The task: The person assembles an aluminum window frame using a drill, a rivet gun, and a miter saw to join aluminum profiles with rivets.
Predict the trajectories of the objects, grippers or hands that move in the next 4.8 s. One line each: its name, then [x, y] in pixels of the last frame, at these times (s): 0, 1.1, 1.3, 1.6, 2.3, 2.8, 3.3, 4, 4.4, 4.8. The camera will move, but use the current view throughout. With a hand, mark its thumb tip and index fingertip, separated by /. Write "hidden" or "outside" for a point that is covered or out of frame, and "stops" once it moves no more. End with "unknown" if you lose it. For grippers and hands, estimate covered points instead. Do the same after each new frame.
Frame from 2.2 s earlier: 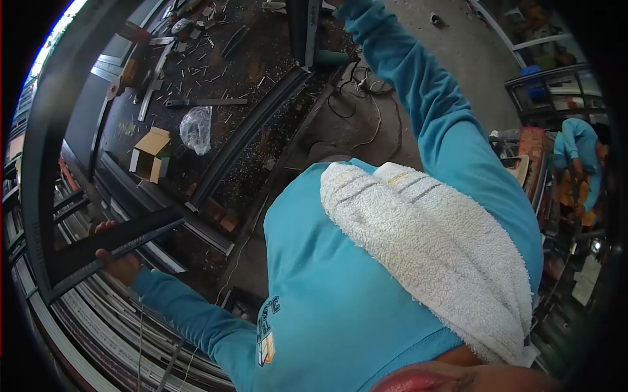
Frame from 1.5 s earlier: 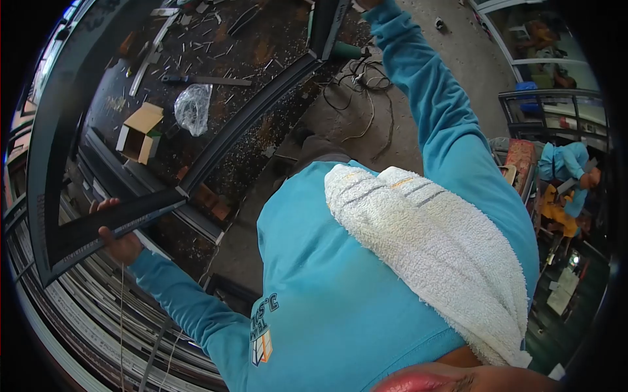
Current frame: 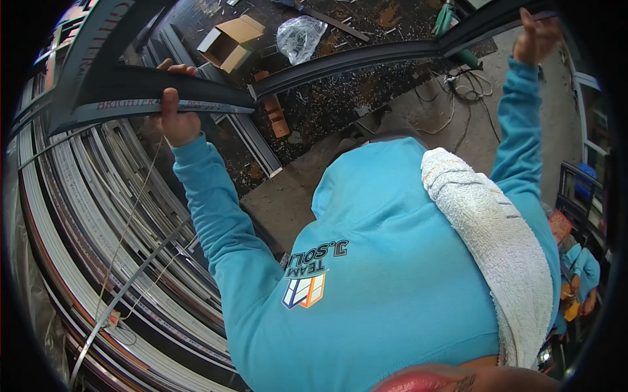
three-sided dark aluminum window frame: [113, 24] outside outside outside [239, 18] [304, 33] [259, 18] [87, 52] [76, 40] [74, 44]
green corded electric drill: [444, 20] [444, 20] [444, 20] [445, 15] [558, 79] [415, 48] [386, 1] hidden hidden hidden
left hand: [169, 89]/[165, 64] [221, 108]/[207, 88] [265, 112]/[251, 97] [269, 115]/[257, 100] [307, 121]/[292, 105] stops
right hand: [522, 15]/[533, 20] [322, 103]/[304, 89] [441, 75]/[444, 60] [457, 60]/[461, 38] [568, 105]/[553, 79] [447, 55]/[411, 45] [396, 5]/[383, 5] [311, 122]/[305, 111] stops

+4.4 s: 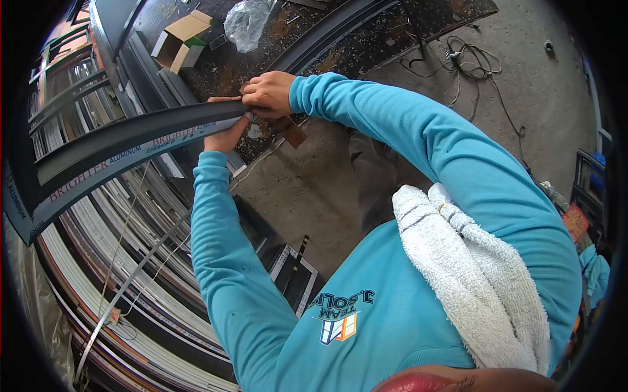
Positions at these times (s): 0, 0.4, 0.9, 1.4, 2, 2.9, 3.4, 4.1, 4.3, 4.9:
three-sided dark aluminum window frame: hidden hidden hidden hidden hidden hidden hidden [38, 137] [32, 154] [51, 82]
left hand: [249, 114]/[242, 100] [251, 114]/[237, 101] [255, 112]/[236, 100] [254, 114]/[237, 100] [281, 140]/[262, 149] outside outside outside outside outside

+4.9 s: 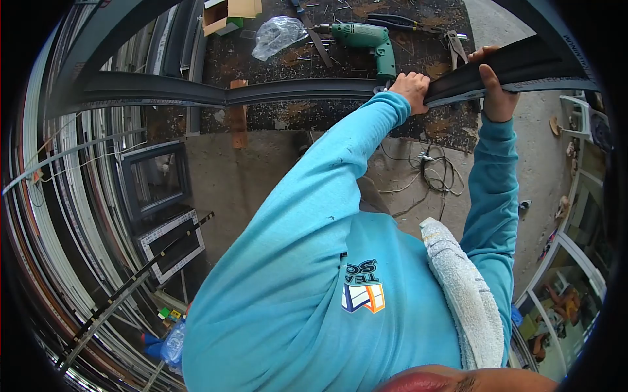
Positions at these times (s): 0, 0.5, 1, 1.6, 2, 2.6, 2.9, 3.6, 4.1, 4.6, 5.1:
three-sided dark aluminum window frame: [123, 15] outside outside outside outside outside outside [97, 88] [69, 36] hidden [521, 370]
left hand: [427, 110]/[425, 85] [433, 122]/[432, 91] unknown
right hand: [480, 64]/[486, 50] [482, 65]/[487, 51] [486, 68]/[490, 59] [473, 90]/[479, 75] [469, 84]/[478, 72] stops

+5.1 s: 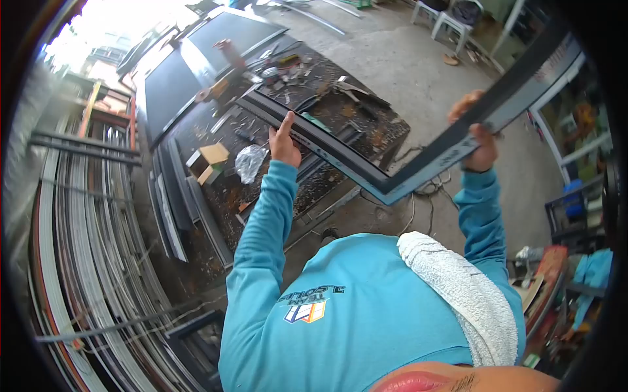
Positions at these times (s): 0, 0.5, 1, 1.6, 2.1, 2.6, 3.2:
three-sided dark aluminum window frame: [510, 98] [440, 198] [401, 101] [447, 113] [456, 127] [453, 124] [495, 171]
left hand: [292, 115]/[285, 114] [342, 77]/[332, 75] [362, 21]/[348, 22] outside outside outside [443, 31]/[412, 14]
right hand: [475, 125]/[468, 96] [432, 206]/[449, 187] [444, 189]/[457, 175] [436, 176]/[457, 155] [446, 170]/[466, 152] [454, 164]/[461, 147] [521, 223]/[499, 213]

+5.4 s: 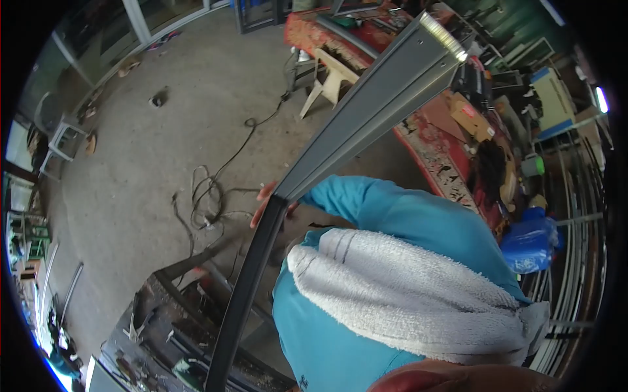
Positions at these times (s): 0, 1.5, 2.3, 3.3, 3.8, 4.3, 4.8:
three-sided dark aluminum window frame: hidden hidden [227, 292] outside outside outside outside

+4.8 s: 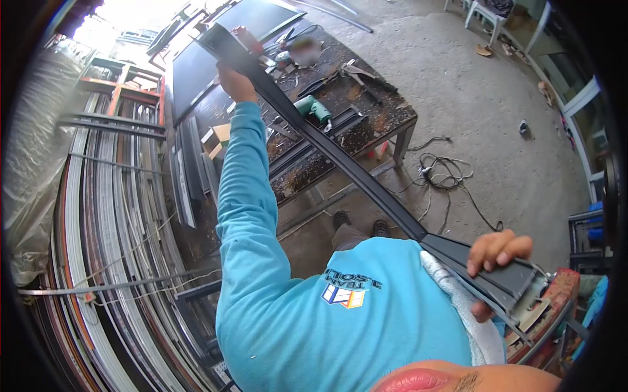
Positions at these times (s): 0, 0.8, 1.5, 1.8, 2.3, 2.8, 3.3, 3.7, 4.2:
three-sided dark aluminum window frame: [358, 176] [351, 132] [340, 115] [338, 114] [339, 112] [340, 112] [326, 104] [356, 140] [244, 105]
left hand: [228, 63]/[233, 57] [253, 46]/[243, 45] [256, 48]/[244, 44] [258, 50]/[246, 46] [262, 53]/[247, 48] [263, 55]/[246, 51] [282, 59]/[268, 61] [259, 48]/[252, 51] [127, 150]/[126, 169]
right hand: [463, 318]/[504, 260] [376, 282]/[413, 163] [361, 274]/[403, 144] [363, 274]/[404, 148] [369, 273]/[407, 146] [378, 267]/[415, 141] [399, 235]/[433, 103] [580, 128]/[543, 64] [390, 35]/[384, 29]

